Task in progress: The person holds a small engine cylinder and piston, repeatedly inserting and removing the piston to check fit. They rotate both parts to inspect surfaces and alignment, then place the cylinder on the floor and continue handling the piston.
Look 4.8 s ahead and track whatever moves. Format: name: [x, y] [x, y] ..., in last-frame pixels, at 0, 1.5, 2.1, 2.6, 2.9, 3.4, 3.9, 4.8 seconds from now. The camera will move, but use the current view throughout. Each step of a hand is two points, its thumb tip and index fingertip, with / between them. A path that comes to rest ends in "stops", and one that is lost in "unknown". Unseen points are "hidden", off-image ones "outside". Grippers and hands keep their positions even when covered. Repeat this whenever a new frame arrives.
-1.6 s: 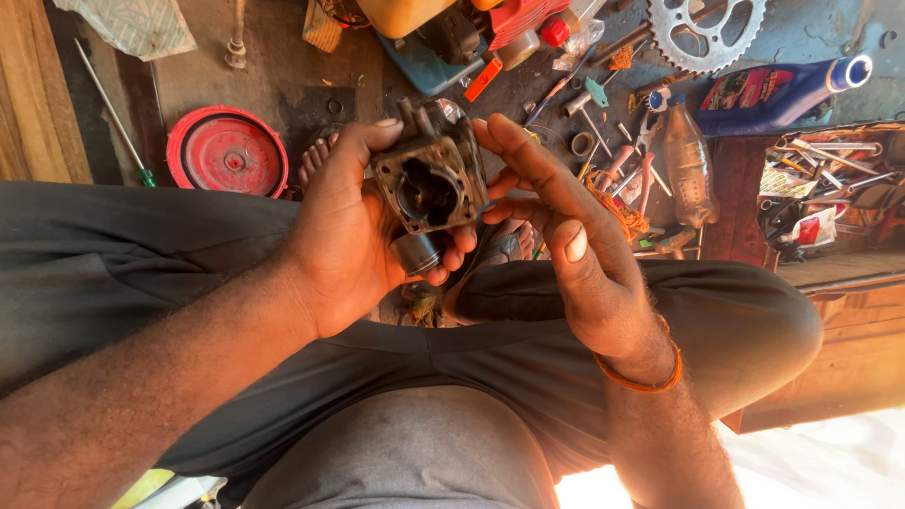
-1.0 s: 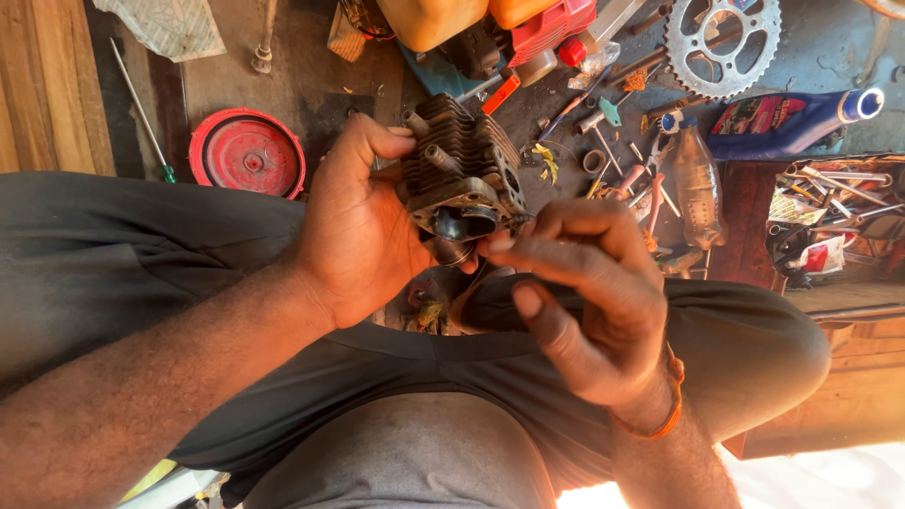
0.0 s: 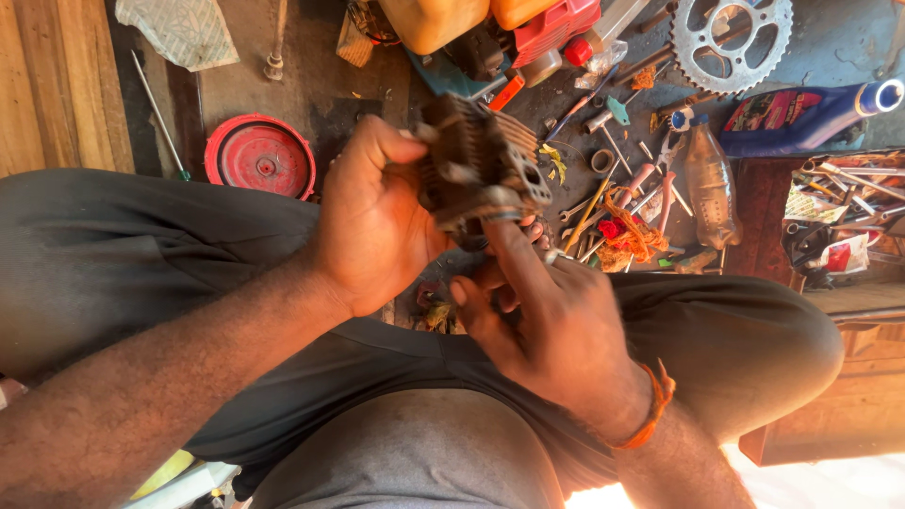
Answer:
finned metal engine cylinder: [481, 167] [443, 126] [447, 133] [457, 111] [473, 121] [415, 93] [414, 97] [467, 237]
small metal piston: [471, 240] [457, 212] [464, 224] [473, 200] [487, 213] [495, 226] [510, 229] [560, 218]
left hand: [410, 134]/[487, 139] [373, 98]/[475, 111] [368, 93]/[486, 119] [380, 88]/[495, 91] [397, 92]/[513, 99] [334, 72]/[449, 58] [307, 51]/[447, 56] [528, 235]/[529, 200]
right hand: [458, 289]/[487, 204] [504, 335]/[484, 240] [504, 327]/[485, 279] [480, 255]/[538, 193] [460, 252]/[520, 183] [506, 263]/[510, 188] [512, 270]/[528, 194] [511, 234]/[578, 198]

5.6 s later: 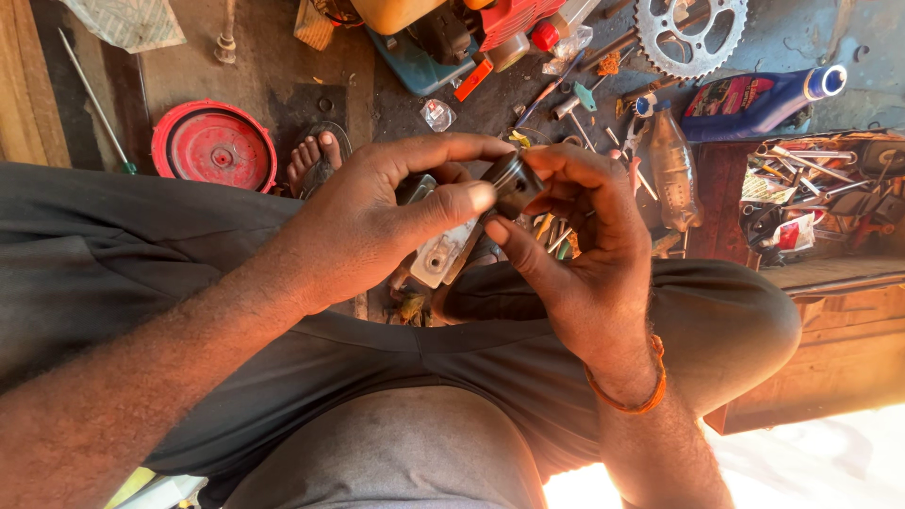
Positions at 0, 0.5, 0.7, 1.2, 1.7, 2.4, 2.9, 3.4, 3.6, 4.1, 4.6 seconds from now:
finned metal engine cylinder: [441, 238] [439, 238] [438, 232] [414, 161] [404, 134] [406, 136] [399, 128] stops
small metal piston: [512, 185] [517, 188] [503, 176] [549, 166] [535, 183] [521, 201] [518, 200] [517, 194] [516, 192] [518, 198] [519, 202]
left hand: [483, 199]/[506, 157] [485, 201]/[507, 161] [475, 172]/[501, 156] [352, 58]/[459, 130] [326, 57]/[444, 98] [357, 76]/[438, 98] [359, 88]/[433, 100] [349, 96]/[421, 95] [358, 102]/[427, 102] [337, 56]/[434, 90] [324, 52]/[430, 87]
right hand: [491, 234]/[539, 159] [490, 246]/[550, 159] [499, 225]/[529, 155] [583, 190]/[555, 155] [554, 216]/[551, 166] [530, 242]/[539, 177] [530, 241]/[537, 176] [532, 232]/[535, 175] [531, 228]/[535, 175] [534, 231]/[530, 174] [537, 240]/[534, 178]

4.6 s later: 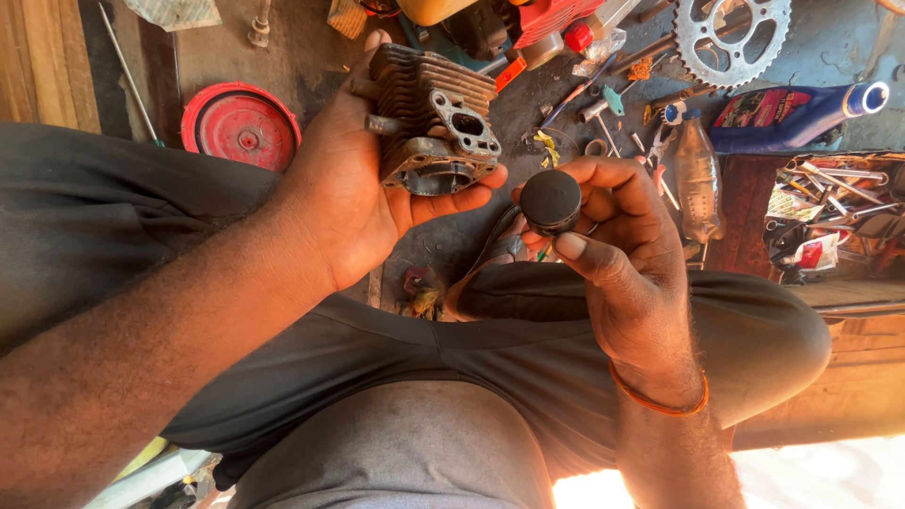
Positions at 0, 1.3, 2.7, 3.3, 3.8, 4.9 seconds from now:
finned metal engine cylinder: [433, 120] [480, 193] [481, 194] [488, 204] [480, 196] [614, 153]
small metal piston: [550, 202] [555, 186] [561, 188] [567, 199] [569, 196] [817, 175]
left hand: [366, 39]/[467, 81] [544, 217]/[544, 169] [526, 221]/[545, 152] [535, 227]/[549, 158] [548, 219]/[539, 168] [701, 214]/[764, 111]
right hand: [567, 241]/[567, 178] [559, 228]/[582, 167] [541, 230]/[600, 187] [535, 227]/[594, 184] [524, 232]/[603, 210] [691, 217]/[840, 187]

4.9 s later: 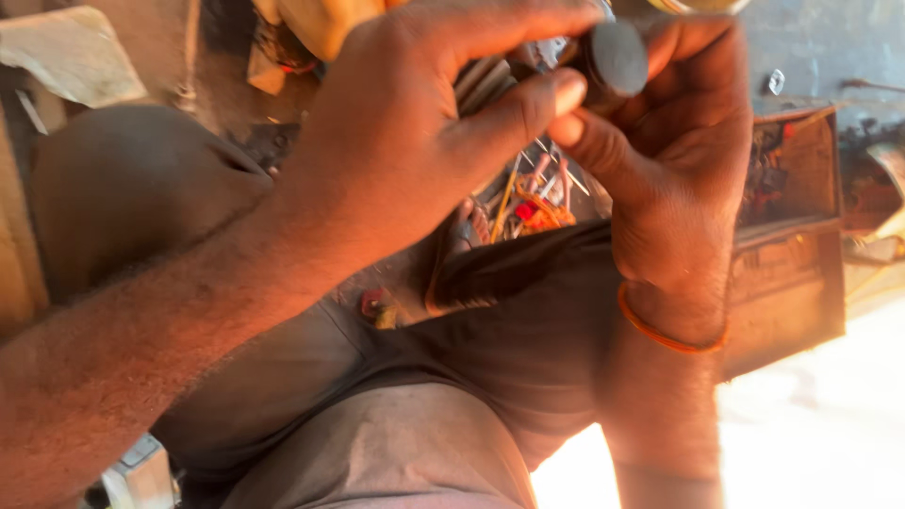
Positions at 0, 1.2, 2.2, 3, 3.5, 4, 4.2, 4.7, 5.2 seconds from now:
finned metal engine cylinder: [488, 78] [455, 113] [450, 153] [453, 156] [449, 155] [441, 173] [443, 177] [438, 173] [446, 157]
small metal piston: [611, 64] [536, 99] [506, 140] [512, 151] [513, 147] [503, 127] [508, 128] [502, 131] [498, 132]
left hand: [551, 102]/[568, 31] [508, 117]/[523, 44] [492, 181]/[502, 75] [496, 183]/[501, 87] [497, 174]/[504, 88] [491, 131]/[494, 105] [479, 126]/[489, 109] [476, 131]/[475, 119] [498, 175]/[474, 98]
right hand: [553, 117]/[633, 76] [516, 156]/[551, 84] [499, 185]/[542, 124] [498, 194]/[547, 134] [499, 194]/[548, 135] [503, 167]/[526, 110] [517, 157]/[522, 105] [517, 153]/[511, 103] [522, 156]/[509, 107]

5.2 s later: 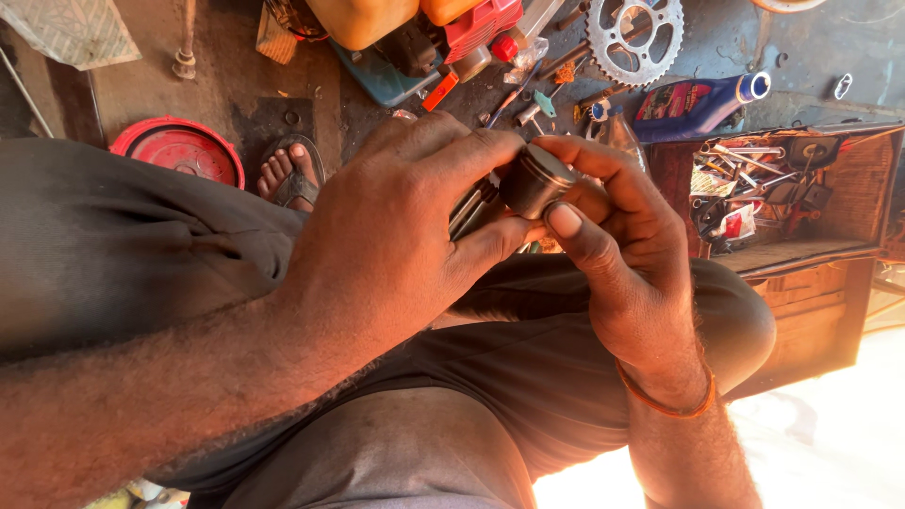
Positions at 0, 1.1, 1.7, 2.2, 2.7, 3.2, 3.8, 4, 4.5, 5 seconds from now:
finned metal engine cylinder: [472, 206] [498, 237] [486, 235] [473, 218] [471, 216] [464, 215] [463, 249] [459, 255] [452, 271] [452, 232]
small metal piston: [536, 181] [545, 202] [534, 199] [525, 185] [538, 191] [537, 189] [543, 210] [539, 210] [533, 185] [494, 210]
left hand: [530, 234]/[513, 142] [539, 254]/[525, 171] [519, 250]/[516, 169] [514, 232]/[505, 154] [538, 247]/[528, 181] [538, 246]/[543, 167] [533, 259]/[536, 228] [534, 255]/[543, 218] [517, 201]/[555, 206] [485, 252]/[478, 180]
right hand: [561, 216]/[551, 145] [571, 214]/[563, 173] [556, 222]/[556, 166] [525, 252]/[550, 139] [560, 229]/[565, 159] [560, 225]/[562, 157] [566, 233]/[567, 185] [563, 232]/[565, 186] [635, 224]/[639, 214] [532, 241]/[544, 166]

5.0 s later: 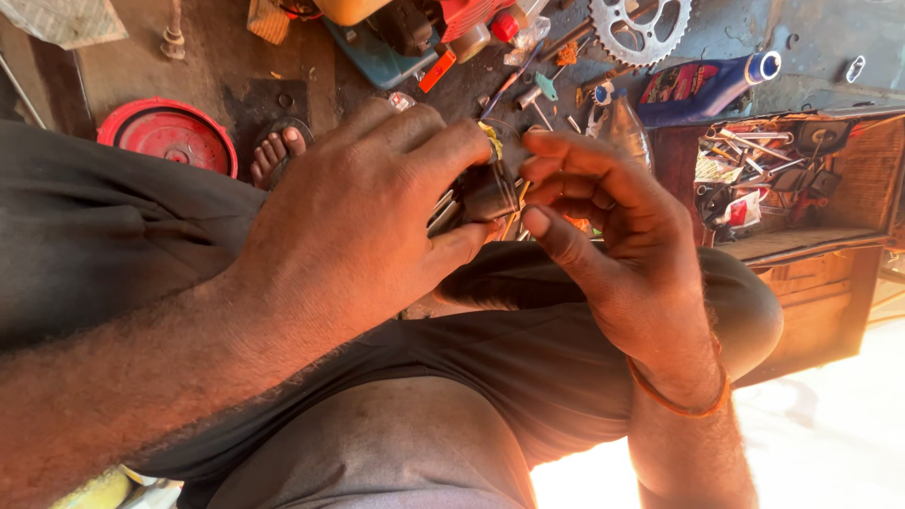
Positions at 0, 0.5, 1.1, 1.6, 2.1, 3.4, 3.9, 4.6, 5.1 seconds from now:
finned metal engine cylinder: [444, 213] [448, 213] [452, 213] [447, 210] [454, 278] [445, 171] [448, 193] [440, 217] [465, 194]
small metal piston: [488, 191] [500, 188] [516, 193] [519, 182] [525, 182] [575, 168] [547, 200] [542, 244] [525, 244]
left hand: [478, 235]/[471, 159] [478, 210]/[485, 129] [507, 244]/[494, 156] [516, 242]/[472, 191] [512, 217]/[501, 259] [448, 75]/[494, 85] [435, 70]/[494, 138] [406, 44]/[500, 169] [464, 130]/[467, 142]
right hand: [528, 223]/[540, 145] [509, 242]/[526, 149] [528, 237]/[555, 166] [537, 222]/[545, 135] [537, 228]/[542, 141] [569, 201]/[600, 132] [549, 232]/[555, 158] [554, 275]/[532, 197] [530, 281]/[527, 175]

